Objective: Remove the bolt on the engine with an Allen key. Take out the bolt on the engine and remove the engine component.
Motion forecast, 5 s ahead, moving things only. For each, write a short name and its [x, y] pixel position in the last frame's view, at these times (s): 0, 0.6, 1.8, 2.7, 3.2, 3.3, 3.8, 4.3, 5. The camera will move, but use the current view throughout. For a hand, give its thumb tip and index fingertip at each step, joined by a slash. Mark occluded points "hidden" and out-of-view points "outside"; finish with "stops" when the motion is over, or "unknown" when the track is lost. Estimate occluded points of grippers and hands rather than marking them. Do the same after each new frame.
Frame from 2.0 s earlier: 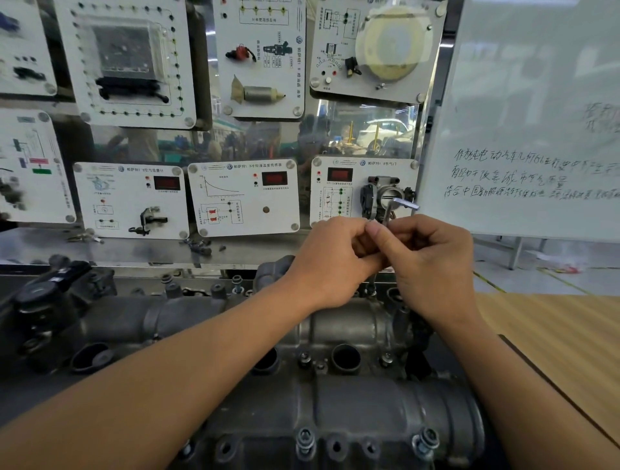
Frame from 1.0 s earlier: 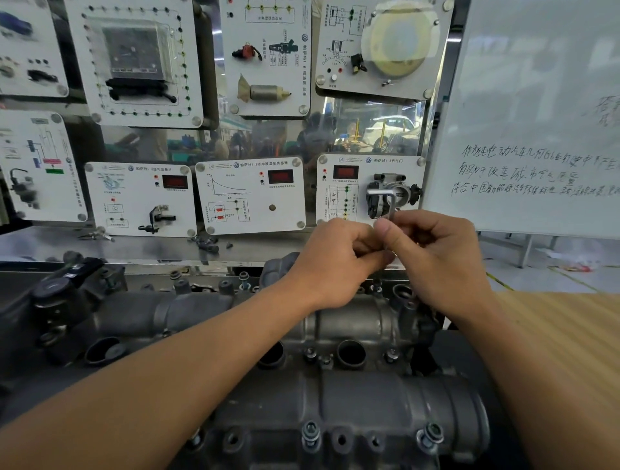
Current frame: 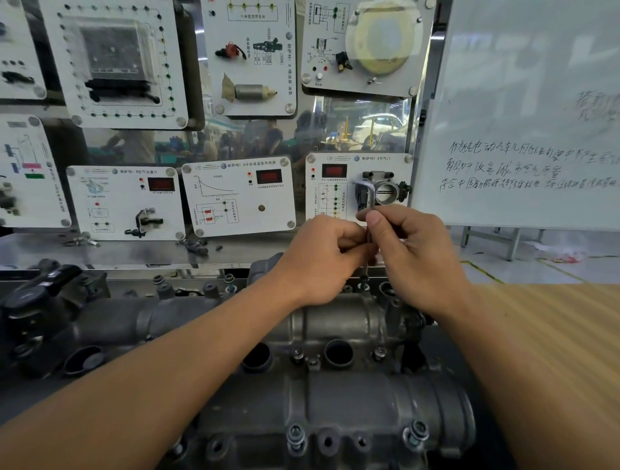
long dark bolt: [363, 287] [364, 287] [363, 286] hidden hidden hidden hidden hidden [315, 283]
left hand: [372, 246]/[377, 254] [373, 245]/[378, 242] [384, 257]/[367, 253] outside unknown
right hand: [367, 212]/[358, 231] [363, 210]/[353, 222] [364, 209]/[365, 235] outside unknown

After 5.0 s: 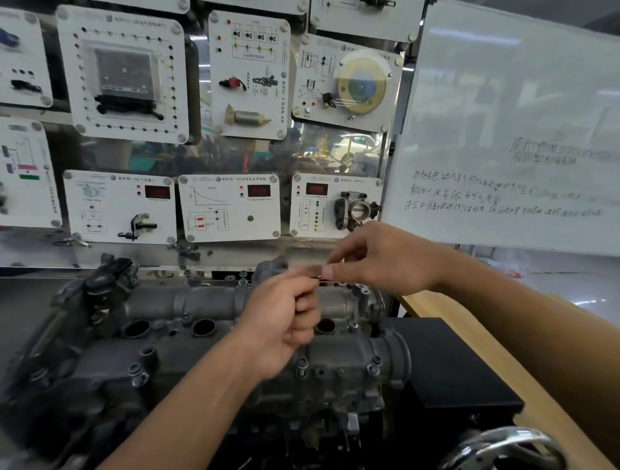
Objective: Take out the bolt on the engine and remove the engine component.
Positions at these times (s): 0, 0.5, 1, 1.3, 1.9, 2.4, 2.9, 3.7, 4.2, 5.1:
bunch of long dark bolts: hidden [286, 319] [266, 335] [288, 360] [228, 352] [229, 332] [205, 326] [178, 315] [182, 337] [130, 403]
long dark bolt: [375, 364] [379, 361] [369, 329] [282, 340] hidden hidden hidden hidden hidden hidden
long dark bolt: [302, 365] [302, 365] [302, 365] [298, 350] [287, 316] [233, 316] hidden hidden hidden hidden
left hand: [315, 278]/[326, 273] [290, 277]/[309, 299] [276, 289]/[292, 315] [290, 307]/[317, 312] [212, 294]/[251, 296] [224, 294]/[247, 279] [194, 289]/[216, 284] [172, 281]/[190, 271] [181, 292]/[194, 289] [123, 341]/[146, 337]
right hand: [318, 269]/[325, 279] [383, 362]/[403, 364] [362, 309]/[379, 320] [272, 302]/[282, 310] [278, 295]/[288, 306] [283, 269]/[296, 267] [286, 228]/[294, 234] [241, 252]/[247, 255] [177, 273]/[183, 276] [83, 344]/[112, 317]

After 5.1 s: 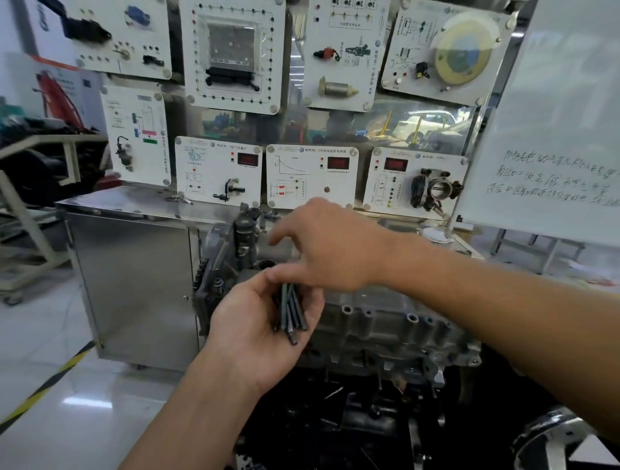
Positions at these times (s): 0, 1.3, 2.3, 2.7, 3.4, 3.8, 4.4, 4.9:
bunch of long dark bolts: [291, 310] [228, 315] [239, 324] [239, 324] [242, 348] [220, 373] [240, 374] [244, 362]
left hand: [281, 266]/[304, 263] [219, 276]/[246, 267] [234, 283]/[259, 280] [233, 281]/[258, 281] [247, 288]/[264, 295] [215, 323]/[242, 326] [243, 311]/[269, 328] [242, 309]/[271, 317]
right hand: [263, 261]/[272, 247] [238, 245]/[257, 251] [270, 227]/[268, 219] [260, 226]/[259, 227] [218, 306]/[240, 313] [211, 284]/[236, 288] [229, 305]/[252, 318] [301, 263]/[293, 256]

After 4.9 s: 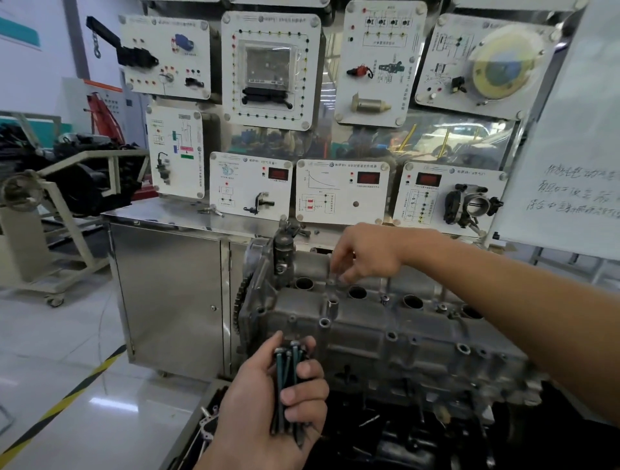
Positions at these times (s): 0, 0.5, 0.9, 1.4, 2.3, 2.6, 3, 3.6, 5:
bunch of long dark bolts: [289, 388] [296, 378] [360, 377] [420, 412] [462, 384] [483, 395] [482, 390] [522, 407] outside
long dark bolt: [442, 308] [442, 308] [442, 308] [444, 298] [449, 276] [445, 370] hidden hidden hidden
left hand: [285, 331]/[317, 341] [292, 322]/[319, 335] [346, 324]/[378, 338] [395, 346]/[434, 362] [423, 328]/[477, 346] [453, 345]/[495, 361] [444, 333]/[490, 350] [472, 345]/[523, 365] outside
right hand: [340, 283]/[331, 275] [342, 286]/[341, 287] [378, 286]/[383, 289] [378, 370]/[381, 367] [446, 269]/[443, 274] [432, 356]/[434, 352] [483, 299]/[488, 299] [508, 286]/[512, 296] outside

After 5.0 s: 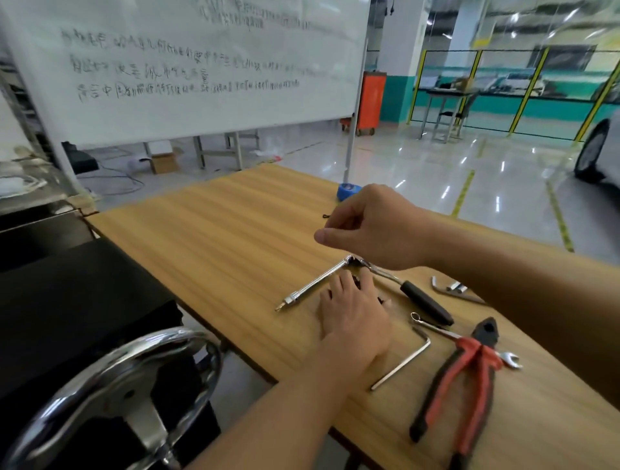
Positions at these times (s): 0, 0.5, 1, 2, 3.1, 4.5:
grey metal camshaft cover: outside outside outside outside outside [307, 269]
bunch of long dark bolts: [358, 287] [354, 300] [349, 316] stops
left hand: [386, 294]/[363, 268] [380, 307]/[367, 279] [7, 213]/[35, 214] unknown
right hand: [314, 230]/[328, 244] [331, 283]/[322, 289] [172, 123]/[167, 171] outside outside [385, 238]/[407, 254]

